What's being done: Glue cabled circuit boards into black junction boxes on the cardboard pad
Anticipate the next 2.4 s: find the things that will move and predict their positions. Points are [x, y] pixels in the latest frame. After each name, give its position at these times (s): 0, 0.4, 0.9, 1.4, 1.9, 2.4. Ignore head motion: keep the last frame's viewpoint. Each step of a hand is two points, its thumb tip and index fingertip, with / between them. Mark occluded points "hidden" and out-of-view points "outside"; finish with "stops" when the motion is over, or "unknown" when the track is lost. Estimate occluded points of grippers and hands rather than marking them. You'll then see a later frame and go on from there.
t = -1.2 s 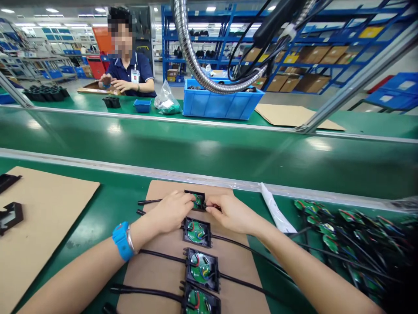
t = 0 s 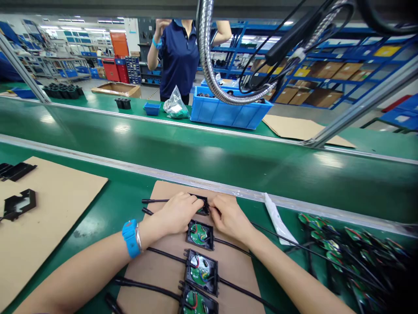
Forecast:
black junction box with cabled circuit board: [199, 205] [199, 205] [199, 205] [202, 206] [195, 204] [183, 195]
left hand: [186, 216]/[198, 209] [189, 216]/[202, 209] [187, 215]/[205, 208] [187, 215]/[208, 203] [179, 203]/[196, 194] [181, 199]/[176, 198]
right hand: [214, 207]/[212, 210] [213, 209]/[213, 217] [213, 206]/[210, 207] [216, 208]/[213, 211] [214, 207]/[210, 207] [183, 207]/[187, 209]

